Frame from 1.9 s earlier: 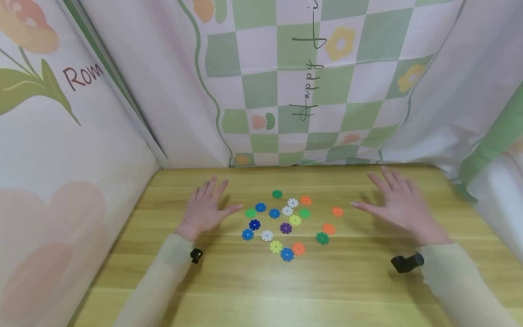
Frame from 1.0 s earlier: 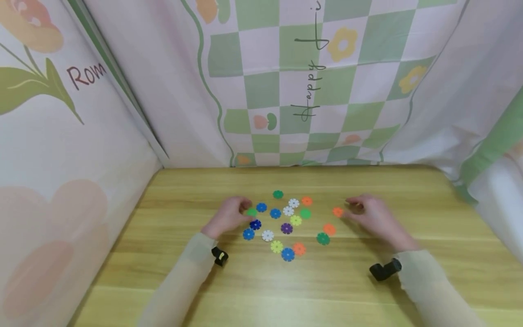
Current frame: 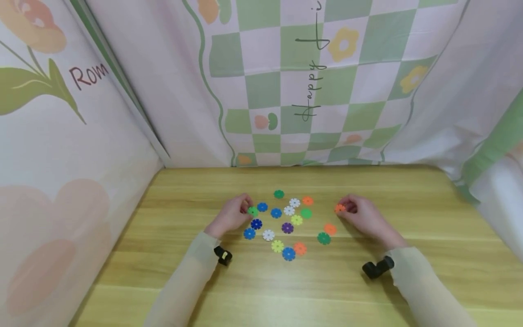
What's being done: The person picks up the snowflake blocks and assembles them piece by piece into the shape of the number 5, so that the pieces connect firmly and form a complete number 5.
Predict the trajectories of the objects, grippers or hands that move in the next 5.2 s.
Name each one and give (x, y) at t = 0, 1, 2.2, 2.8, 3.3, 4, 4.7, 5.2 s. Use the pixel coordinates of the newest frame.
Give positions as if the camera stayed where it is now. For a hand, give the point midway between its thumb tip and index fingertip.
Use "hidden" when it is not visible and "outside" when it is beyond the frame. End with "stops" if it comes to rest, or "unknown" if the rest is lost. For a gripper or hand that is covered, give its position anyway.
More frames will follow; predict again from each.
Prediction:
orange snowflake block: (340, 209) (324, 210) (301, 212) (299, 216) (299, 217) (300, 220) (306, 217) (307, 216)
light green snowflake block: (253, 212) (268, 207) (288, 216) (290, 218) (291, 218) (292, 221) (295, 217) (297, 215)
left hand: (265, 212) (276, 210) (297, 218) (298, 221) (299, 221) (300, 223) (285, 220) (261, 229)
right hand: (349, 209) (338, 209) (316, 211) (314, 214) (314, 216) (310, 221) (313, 219) (316, 217)

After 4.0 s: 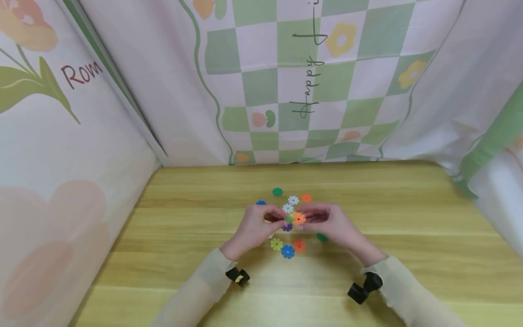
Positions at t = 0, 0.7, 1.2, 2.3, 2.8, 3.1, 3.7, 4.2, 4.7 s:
blue snowflake block: (249, 232) (249, 232) (249, 232) (250, 225) (261, 216) (269, 215) (279, 218) stops
left hand: (299, 221) (284, 218) (260, 228) (263, 226) (271, 218) (279, 217) (289, 215) stops

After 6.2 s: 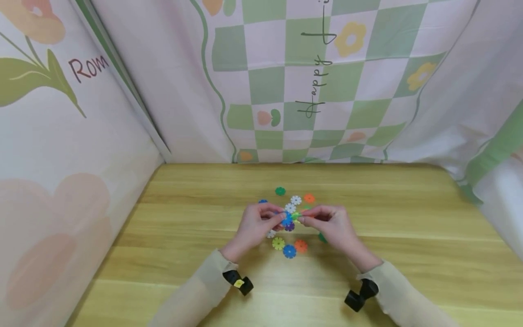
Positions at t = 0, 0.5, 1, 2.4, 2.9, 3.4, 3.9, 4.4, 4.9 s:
dark blue snowflake block: (258, 221) (258, 221) (258, 221) (258, 221) (257, 221) (258, 223) (260, 223) (265, 219) (275, 220)
left hand: (296, 215) (296, 214) (297, 214) (272, 220) (271, 223) (271, 224) (274, 223) (280, 221) (285, 221)

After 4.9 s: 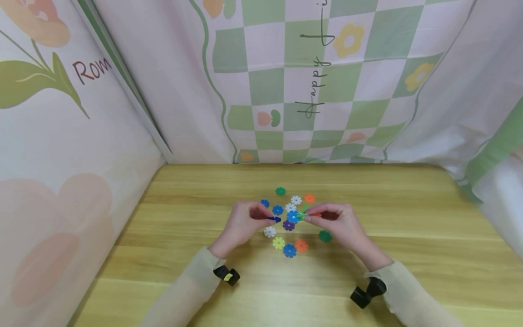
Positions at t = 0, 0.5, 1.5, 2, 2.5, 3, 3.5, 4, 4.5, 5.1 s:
orange snowflake block: (316, 214) (314, 216) (315, 222) (315, 222) (315, 224) (316, 222) (320, 222) stops
light green snowflake block: (302, 215) (300, 217) (304, 222) (304, 221) (304, 224) (305, 223) (309, 223) stops
blue snowflake block: (293, 217) (291, 218) (294, 221) (294, 222) (292, 224) (294, 224) (299, 223) stops
dark blue snowflake block: (275, 219) (278, 219) (282, 221) (282, 221) (281, 224) (283, 223) (288, 222) stops
left hand: (285, 220) (290, 221) (292, 222) (293, 223) (293, 227) (295, 226) (287, 214) (274, 196) (275, 203) (273, 203)
right hand: (318, 216) (315, 218) (309, 220) (307, 223) (305, 226) (305, 225) (309, 224) stops

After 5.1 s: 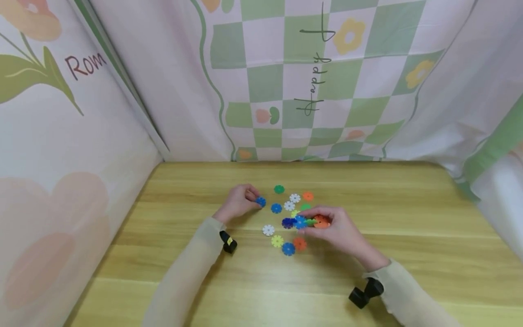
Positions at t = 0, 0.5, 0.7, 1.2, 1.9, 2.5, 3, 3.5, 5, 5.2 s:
dark blue snowflake block: (289, 222) (290, 220) (291, 220) (292, 220) (292, 221) (291, 221) (290, 220) (290, 220) (300, 216) (300, 217)
blue snowflake block: (261, 202) (266, 209) (268, 211) (276, 218) (280, 223) (282, 223) (280, 222) (280, 221) (289, 216) (289, 216)
left hand: (272, 202) (277, 206) (279, 209) (286, 215) (290, 219) (292, 218) (292, 217) (292, 216) (285, 223) (283, 227)

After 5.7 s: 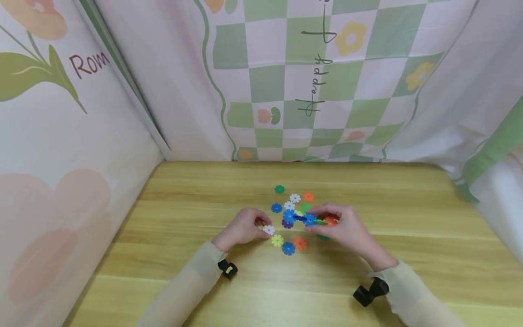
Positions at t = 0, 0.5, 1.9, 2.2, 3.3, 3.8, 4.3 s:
orange snowflake block: (331, 221) (330, 222) hidden hidden (320, 249) (317, 252) (307, 258)
light green snowflake block: (320, 222) (321, 222) hidden hidden (314, 240) (311, 242) (304, 247)
blue snowflake block: (310, 219) (310, 219) (307, 222) (307, 220) (307, 231) (307, 232) (302, 236)
white snowflake block: (269, 230) (269, 230) (282, 214) (282, 211) (286, 215) stops
left hand: (282, 230) (284, 232) (293, 216) (293, 214) (298, 218) stops

